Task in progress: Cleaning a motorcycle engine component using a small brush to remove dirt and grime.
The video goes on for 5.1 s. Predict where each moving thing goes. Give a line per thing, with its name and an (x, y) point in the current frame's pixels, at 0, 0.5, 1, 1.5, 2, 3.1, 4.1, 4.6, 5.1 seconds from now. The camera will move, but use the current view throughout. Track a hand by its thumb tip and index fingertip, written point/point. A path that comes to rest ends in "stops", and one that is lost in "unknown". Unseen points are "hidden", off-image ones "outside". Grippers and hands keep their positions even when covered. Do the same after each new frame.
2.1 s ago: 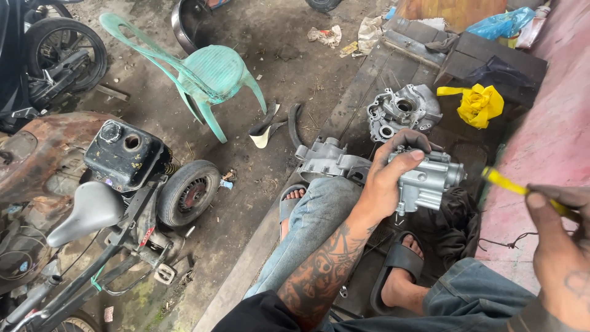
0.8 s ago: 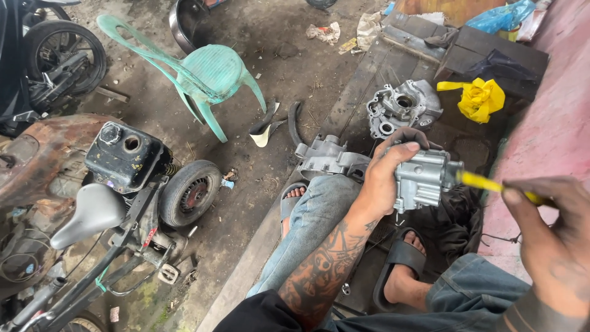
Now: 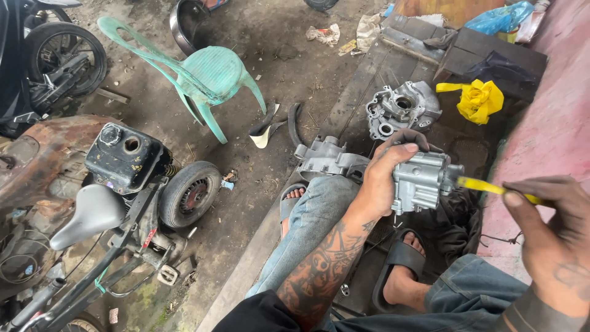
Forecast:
small yellow brush: (498, 190) (512, 180) (500, 177) (495, 194) (507, 185) (503, 177) (521, 189) (522, 192) (516, 183)
right hand: (507, 192)/(514, 184) (524, 181)/(528, 176) (510, 178)/(512, 174) (503, 198)/(512, 189) (515, 186)/(518, 178) (515, 179)/(517, 174) (532, 189)/(536, 185) (535, 191)/(537, 187) (525, 183)/(529, 180)

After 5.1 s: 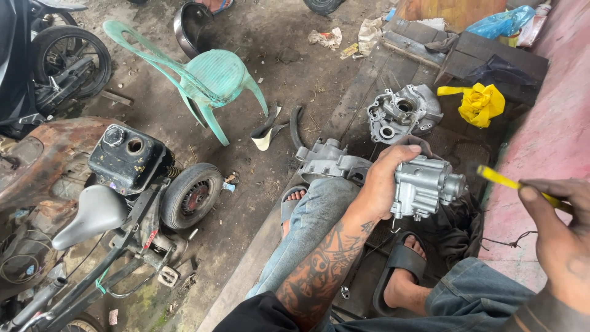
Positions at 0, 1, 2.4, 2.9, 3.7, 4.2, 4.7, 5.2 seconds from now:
small yellow brush: (516, 185) (512, 191) (503, 180) (509, 190) (489, 192) (511, 190) (500, 180) (489, 192)
right hand: (525, 186)/(529, 183) (521, 192)/(526, 184) (512, 182)/(515, 176) (520, 190)/(523, 183) (496, 194)/(502, 181) (520, 191)/(522, 183) (507, 181)/(511, 175) (493, 194)/(491, 182)

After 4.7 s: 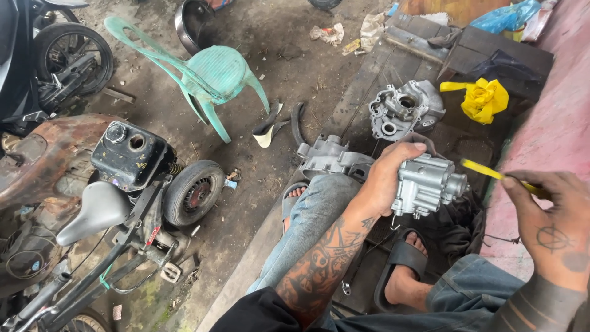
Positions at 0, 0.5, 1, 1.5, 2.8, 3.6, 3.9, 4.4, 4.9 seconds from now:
silver metal engine component: (427, 185) (424, 186) (422, 183) (424, 184) (424, 185) (421, 183) (417, 183) stops
small yellow brush: (500, 176) (489, 188) (509, 184) (501, 176) (495, 177) (487, 181) (489, 184) (501, 192) (497, 178)
left hand: (421, 146)/(432, 151) (419, 146)/(431, 151) (416, 145)/(428, 149) (418, 147)/(430, 150) (419, 146)/(430, 152) (416, 145)/(427, 147) (412, 146)/(423, 150) (407, 140)/(420, 145) (411, 141)/(424, 147)
right hand: (507, 177)/(511, 171) (493, 190)/(490, 179) (516, 188)/(516, 178) (508, 177)/(510, 173) (501, 176)/(506, 172) (497, 188)/(493, 177) (501, 183)/(495, 187) (506, 198)/(507, 184) (505, 182)/(510, 174)

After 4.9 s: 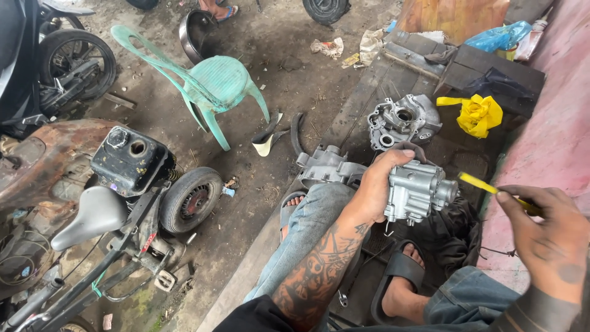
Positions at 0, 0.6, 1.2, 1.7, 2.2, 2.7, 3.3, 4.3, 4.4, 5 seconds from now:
small yellow brush: (493, 190) (505, 189) (505, 187) (492, 193) (498, 203) (495, 197) (491, 203) (476, 200) (492, 194) (493, 187)
right hand: (500, 195)/(505, 187) (513, 191)/(513, 185) (510, 188)/(511, 184) (497, 194)/(501, 189) (501, 208)/(500, 197) (502, 201)/(504, 190) (499, 207)/(499, 194) (485, 206)/(481, 193) (505, 193)/(499, 184) (501, 190)/(506, 182)

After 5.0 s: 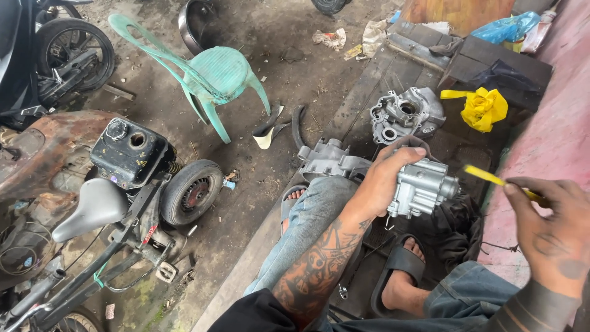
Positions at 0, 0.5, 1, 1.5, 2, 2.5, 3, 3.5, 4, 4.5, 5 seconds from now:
silver metal engine component: (420, 187) (420, 189) (421, 189) (424, 192) (425, 197) (422, 200) (423, 198) (423, 197) (422, 198) (421, 194) (404, 164)
small yellow brush: (501, 182) (490, 192) (510, 204) (504, 188) (494, 184) (483, 205) (511, 200) (500, 187) (484, 199) (505, 202) (479, 177)
left hand: (420, 152)/(427, 151) (421, 154)/(430, 156) (420, 152)/(429, 153) (425, 155)/(434, 159) (433, 162)/(437, 170) (431, 165)/(438, 173) (428, 161)/(441, 164) (430, 161)/(438, 169) (430, 162)/(436, 170) (425, 158)/(433, 166) (389, 164)/(395, 144)
right hand: (509, 184)/(514, 176) (496, 197)/(494, 184) (519, 211)/(518, 198) (510, 190)/(513, 182) (505, 186)/(506, 176) (495, 205)/(491, 195) (519, 201)/(522, 192) (509, 187)/(515, 180) (490, 203)/(486, 188) (511, 206)/(513, 195) (485, 182)/(488, 176)

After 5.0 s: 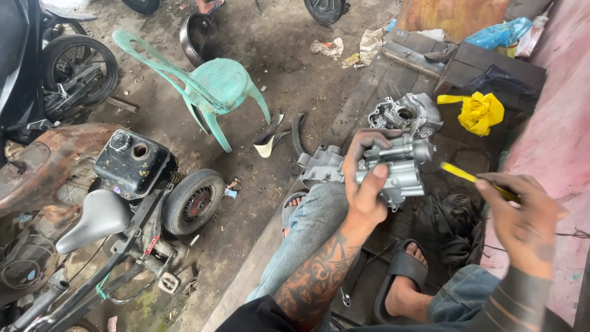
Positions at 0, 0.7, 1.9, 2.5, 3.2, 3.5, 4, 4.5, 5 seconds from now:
small yellow brush: (474, 179) (458, 190) (458, 188) (455, 193) (457, 195) (468, 183) (483, 183) (458, 183) (458, 171)
left hand: (382, 168)/(388, 148) (369, 171)/(381, 149) (367, 168)/(384, 149) (367, 165)/(385, 146) (364, 160)/(384, 144) (365, 161)/(385, 144) (376, 164)/(393, 147) (365, 150)/(387, 144) (355, 141)/(380, 134)
right hand: (480, 184)/(483, 177) (464, 197)/(464, 183) (461, 189)/(461, 180) (462, 204)/(463, 186) (464, 197)/(464, 189) (475, 185)/(476, 177) (490, 185)/(494, 175) (465, 186)/(469, 178) (463, 176)/(469, 167)

